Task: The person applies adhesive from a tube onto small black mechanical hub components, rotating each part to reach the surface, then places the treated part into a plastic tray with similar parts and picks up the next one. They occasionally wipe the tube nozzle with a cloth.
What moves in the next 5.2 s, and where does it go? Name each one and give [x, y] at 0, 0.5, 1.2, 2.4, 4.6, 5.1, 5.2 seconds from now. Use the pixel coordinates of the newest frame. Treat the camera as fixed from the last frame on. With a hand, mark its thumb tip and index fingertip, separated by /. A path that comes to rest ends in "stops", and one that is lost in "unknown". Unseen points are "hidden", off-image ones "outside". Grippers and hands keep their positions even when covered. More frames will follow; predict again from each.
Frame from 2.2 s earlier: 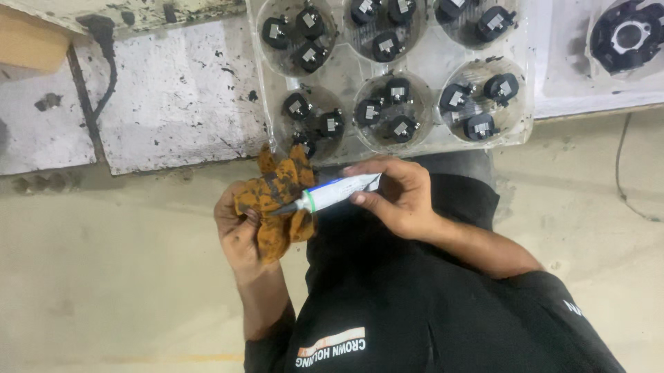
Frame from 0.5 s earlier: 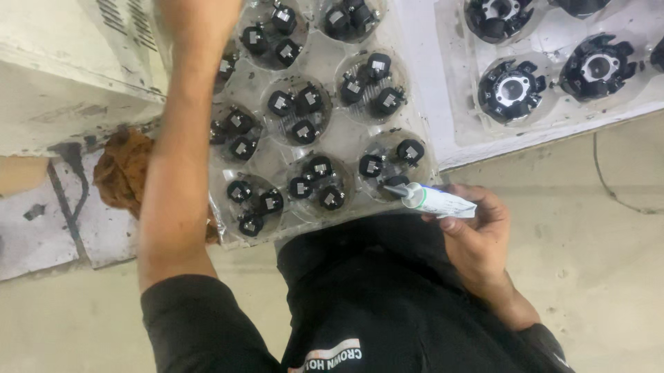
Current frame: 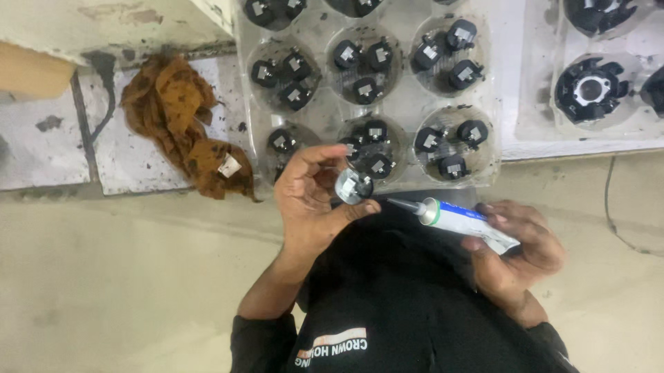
white and blue adhesive tube: [459, 221] [445, 232] [439, 238] [461, 243] [535, 195] [529, 198] [520, 189]
small black labeled component: [354, 186] [354, 204] [359, 209] [377, 217] hidden hidden hidden
left hand: [374, 200]/[346, 150] [360, 208]/[346, 181] [361, 217]/[352, 189] [371, 234]/[375, 198] unknown
right hand: [469, 231]/[498, 222] [458, 245]/[487, 243] [457, 249]/[479, 247] [490, 250]/[510, 253] [554, 213]/[560, 202] [535, 216]/[552, 206] [522, 214]/[544, 204]

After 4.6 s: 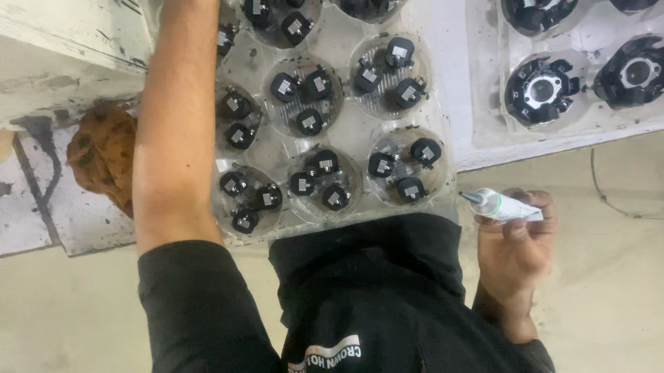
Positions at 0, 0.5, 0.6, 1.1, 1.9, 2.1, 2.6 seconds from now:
white and blue adhesive tube: [500, 206] [493, 213] [482, 206] [407, 261] [408, 273] [407, 273] [414, 274]
small black labeled component: hidden hidden [256, 93] [307, 248] [319, 252] [320, 251] [324, 245]
right hand: [519, 225]/[526, 211] [499, 233]/[516, 219] [486, 232]/[508, 218] [427, 276]/[461, 276] [422, 288]/[444, 297] [423, 291]/[446, 300] [430, 285]/[450, 299]

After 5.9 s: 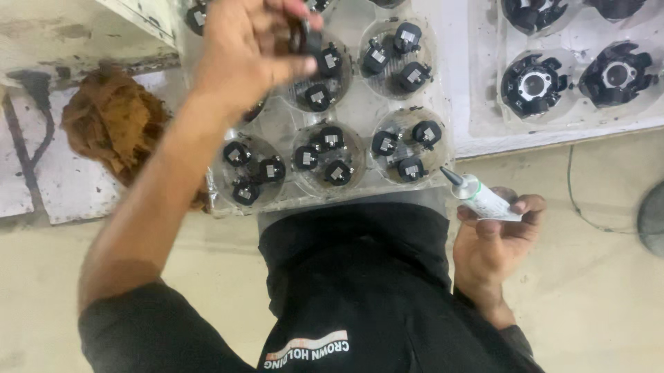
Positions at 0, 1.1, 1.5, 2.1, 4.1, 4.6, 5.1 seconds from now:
white and blue adhesive tube: [482, 198] [409, 249] [407, 252] [408, 247] [461, 215] [456, 205] [476, 212]
small black labeled component: [305, 39] [331, 220] [330, 220] [331, 220] hidden hidden hidden
left hand: [316, 57]/[306, 6] [338, 231]/[327, 196] [337, 232]/[326, 199] [344, 235]/[329, 196] unknown
right hand: [490, 225]/[513, 209] [416, 262]/[449, 272] [418, 268]/[449, 276] [418, 258]/[455, 267] [477, 226]/[513, 234] [477, 215]/[507, 222] [496, 224]/[519, 225]

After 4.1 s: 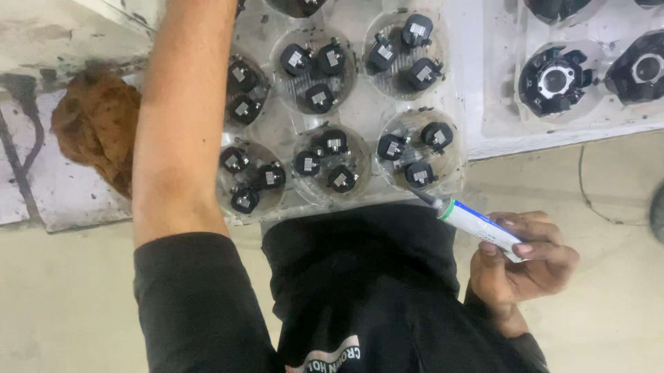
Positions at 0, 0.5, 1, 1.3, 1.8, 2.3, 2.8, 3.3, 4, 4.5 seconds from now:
white and blue adhesive tube: [473, 224] [468, 212] [489, 220] [457, 235] [427, 257] [424, 263] [429, 263] [430, 266] [436, 265] [440, 262]
small black labeled component: hidden hidden outside [309, 203] [338, 229] [343, 230] [344, 230] [345, 229] [364, 243] [362, 240]
right hand: [490, 237]/[530, 246] [490, 224]/[523, 232] [512, 235]/[537, 235] [468, 244]/[505, 242] [441, 267]/[478, 280] [428, 291]/[474, 285] [431, 288]/[471, 294] [443, 277]/[481, 299] [461, 281]/[495, 300] [457, 269]/[499, 291]

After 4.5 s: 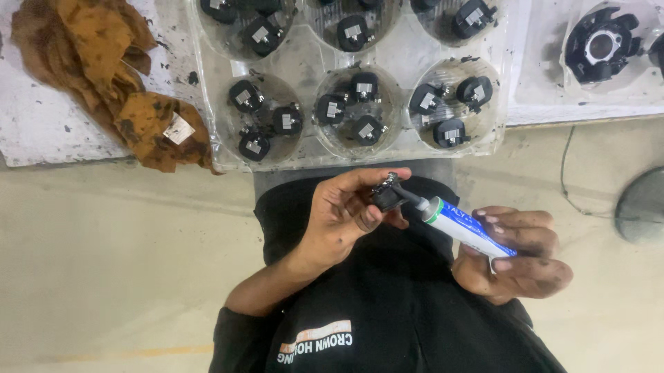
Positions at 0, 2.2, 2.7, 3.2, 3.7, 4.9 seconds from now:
white and blue adhesive tube: [459, 225] [512, 191] [508, 185] [503, 194] [463, 217] [439, 238]
small black labeled component: hidden hidden hidden hidden [343, 165] [361, 192]
right hand: [476, 233]/[520, 255] [528, 201]/[564, 218] [521, 195]/[555, 212] [523, 210]/[552, 221] [480, 221]/[523, 232] [454, 268]/[482, 272]

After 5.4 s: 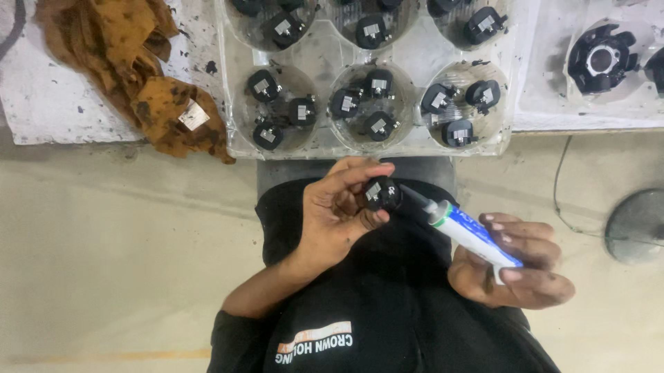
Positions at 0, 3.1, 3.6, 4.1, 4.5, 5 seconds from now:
white and blue adhesive tube: [465, 231] [538, 203] [483, 197] [473, 215] [471, 219] [472, 222]
small black labeled component: hidden outside [394, 155] [403, 161] stops
left hand: [389, 212]/[385, 169] outside [405, 168]/[408, 125] [404, 174]/[406, 133] [407, 182]/[411, 138] [410, 184]/[407, 138]
right hand: [478, 246]/[517, 265] [558, 218]/[582, 228] [503, 207]/[542, 221] [482, 227]/[522, 245] [476, 239]/[511, 254] [496, 238]/[515, 256]

